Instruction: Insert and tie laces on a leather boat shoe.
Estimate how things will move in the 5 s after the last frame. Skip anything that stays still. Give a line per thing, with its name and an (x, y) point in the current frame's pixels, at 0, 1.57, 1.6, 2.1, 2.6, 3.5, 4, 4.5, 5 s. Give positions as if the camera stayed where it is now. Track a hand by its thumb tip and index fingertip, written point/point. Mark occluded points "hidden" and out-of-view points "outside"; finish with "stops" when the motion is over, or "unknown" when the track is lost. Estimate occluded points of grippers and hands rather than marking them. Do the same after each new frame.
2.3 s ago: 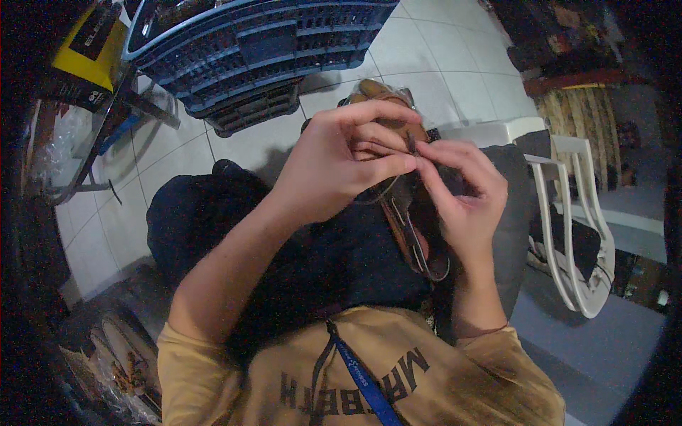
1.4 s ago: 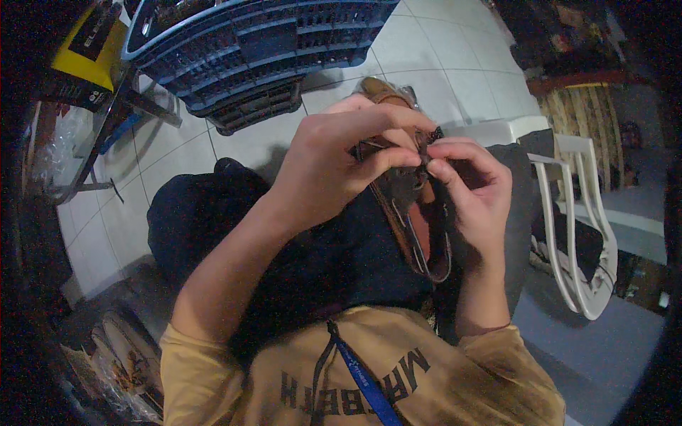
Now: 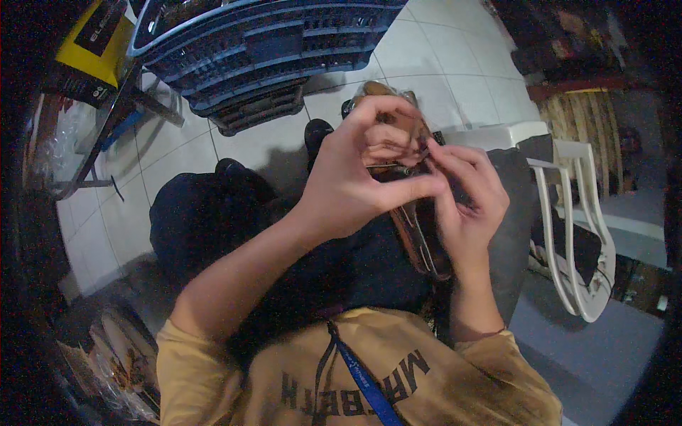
brown leather boat shoe: (413, 204) (412, 197) (412, 197) (415, 194) (413, 189) (411, 193) (410, 197) (410, 193) (411, 199)
dark brown leather lace: (422, 160) (429, 144) (429, 144) (423, 142) (424, 148) (427, 147) (425, 145) (425, 152) (426, 144)
left hand: (428, 168)/(419, 118) (418, 157)/(403, 107) (417, 156)/(403, 107) (416, 149)/(405, 114) (411, 156)/(387, 119) (415, 151)/(402, 106) (416, 150)/(405, 103) (410, 153)/(396, 104) (416, 156)/(408, 112)

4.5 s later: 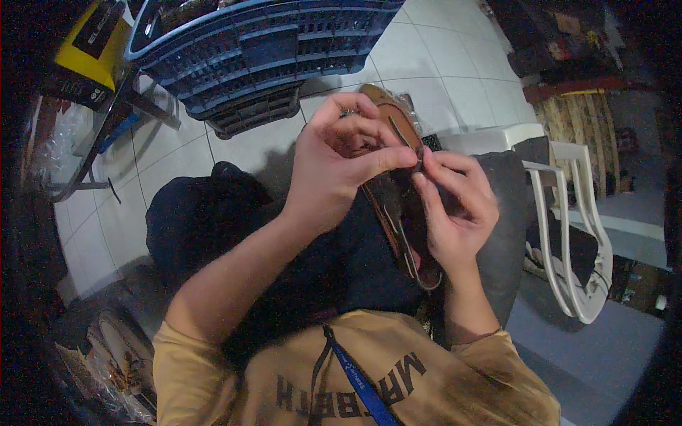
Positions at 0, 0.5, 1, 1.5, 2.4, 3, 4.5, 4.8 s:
dark brown leather lace: (418, 155) (419, 148) (416, 150) (412, 149) (420, 141) (426, 151) stops
left hand: (403, 157)/(389, 108) (409, 160)/(401, 116) (412, 164)/(408, 127) (413, 159)/(406, 109) (407, 149)/(412, 135) (415, 171)/(417, 137) (407, 165)/(406, 145) (408, 164)/(408, 147)
right hand: (416, 175)/(422, 158) (419, 166)/(428, 145) (415, 166)/(423, 142) (418, 161)/(424, 138) (419, 152)/(421, 134) (426, 154)/(427, 138) stops

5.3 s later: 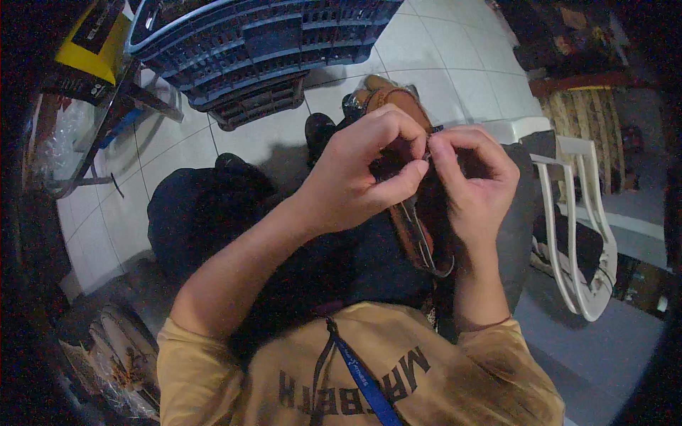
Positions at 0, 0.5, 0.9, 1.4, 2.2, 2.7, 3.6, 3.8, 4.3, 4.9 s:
dark brown leather lace: (427, 151) (425, 148) (429, 153) (434, 160) (439, 165) (436, 161) (437, 162) (441, 161) (436, 153) (439, 154)
left hand: (417, 163)/(411, 148) (418, 157)/(412, 143) (416, 164)/(413, 150) (422, 167)/(418, 150) (422, 176)/(428, 157) (420, 172)/(427, 148) (420, 172)/(430, 150) (422, 167)/(428, 149) (420, 157)/(425, 140) (421, 163)/(423, 146)
right hand: (432, 144)/(433, 136) (430, 152)/(430, 136) (433, 155)/(438, 144) (440, 162)/(457, 143) (437, 170)/(455, 151) (435, 169)/(447, 150) (438, 163)/(454, 157) (443, 169)/(464, 156) (434, 171)/(449, 152) (437, 167)/(475, 131)

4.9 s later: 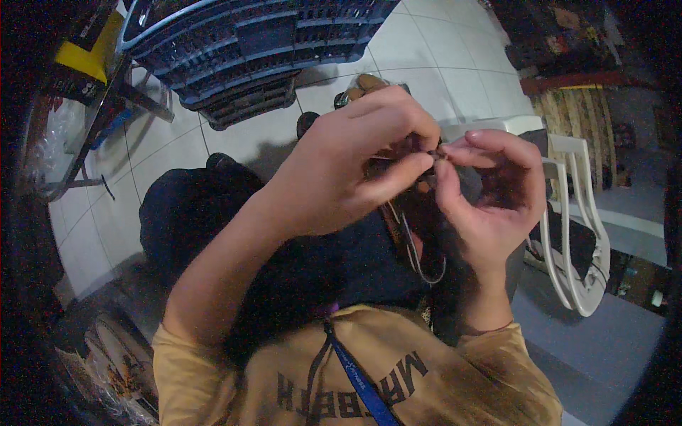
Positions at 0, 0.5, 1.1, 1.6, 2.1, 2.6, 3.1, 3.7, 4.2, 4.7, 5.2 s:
brown leather boat shoe: (416, 202) (413, 195) (414, 192) (408, 187) (417, 177) (407, 192) (400, 197) (397, 205) (397, 204) (395, 198) (400, 188)
dark brown leather lace: (437, 154) (435, 160) (435, 160) (423, 143) (427, 168) (417, 171) (405, 170) hidden hidden (403, 179) (399, 178)
left hand: (420, 164)/(423, 147) (417, 167)/(417, 155) (421, 171)/(428, 144) (411, 150)/(416, 129) (388, 130)/(391, 112) (415, 176)/(449, 147) (403, 178)/(425, 151) (398, 181)/(411, 170) (391, 186)/(403, 168) (394, 174)/(412, 161) (400, 170)/(414, 153)
right hand: (435, 168)/(475, 132) (441, 165)/(465, 152) (439, 167)/(450, 145) (431, 154)/(433, 122) (470, 155)/(462, 133) (425, 187)/(431, 169) (410, 183)/(418, 162) (404, 188)/(416, 171) (401, 190)/(415, 174) (408, 183)/(418, 169) (412, 176)/(418, 168)

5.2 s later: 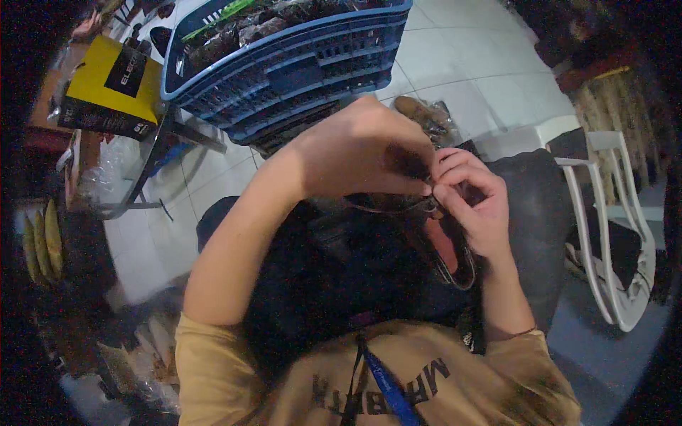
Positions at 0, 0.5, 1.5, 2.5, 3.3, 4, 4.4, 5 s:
brown leather boat shoe: (426, 208) (427, 199) (440, 209) (429, 214) stops
dark brown leather lace: (424, 199) (438, 202) (432, 192) (429, 144) (450, 177) (450, 163) (457, 168) (460, 167)
left hand: (417, 192)/(428, 175) (370, 146)/(371, 115) (417, 203)/(420, 181) (400, 64)/(401, 54) (437, 172)/(456, 114) (426, 176)/(480, 131) (419, 174)/(484, 130) (439, 163)/(435, 140)
right hand: (434, 196)/(438, 189) (491, 184)/(478, 147) (491, 191)/(449, 147) (440, 177)/(434, 151) (451, 166)/(461, 130) (452, 174)/(463, 138) (448, 177)/(453, 139) (445, 178)/(457, 128)

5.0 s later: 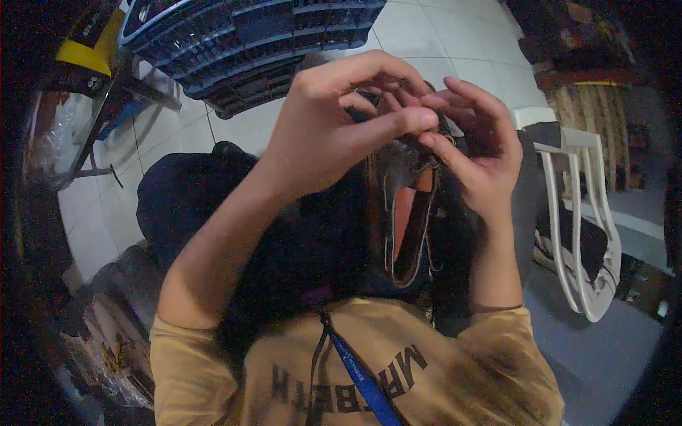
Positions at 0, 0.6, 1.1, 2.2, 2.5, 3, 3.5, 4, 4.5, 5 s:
dark brown leather lace: (442, 128) (444, 117) (429, 118) (437, 134) (443, 141) (437, 141) (431, 142) (431, 131) (431, 140) (442, 143)
left hand: (422, 117)/(420, 92) (427, 133)/(436, 101) (423, 138)/(429, 102) (423, 130)/(427, 118) (429, 136)/(434, 124) (424, 124)/(432, 121) (426, 127)/(431, 120) (423, 127)/(429, 120) (421, 138)/(427, 127) (425, 133)/(429, 123)
right hand: (425, 137)/(446, 84) (448, 127)/(447, 94) (445, 122)/(439, 103) (431, 166)/(436, 148) (429, 166)/(439, 156) (441, 155)/(435, 144) (427, 159)/(431, 149) (441, 147)/(437, 139) (438, 155)/(439, 144) (457, 155)/(460, 147)

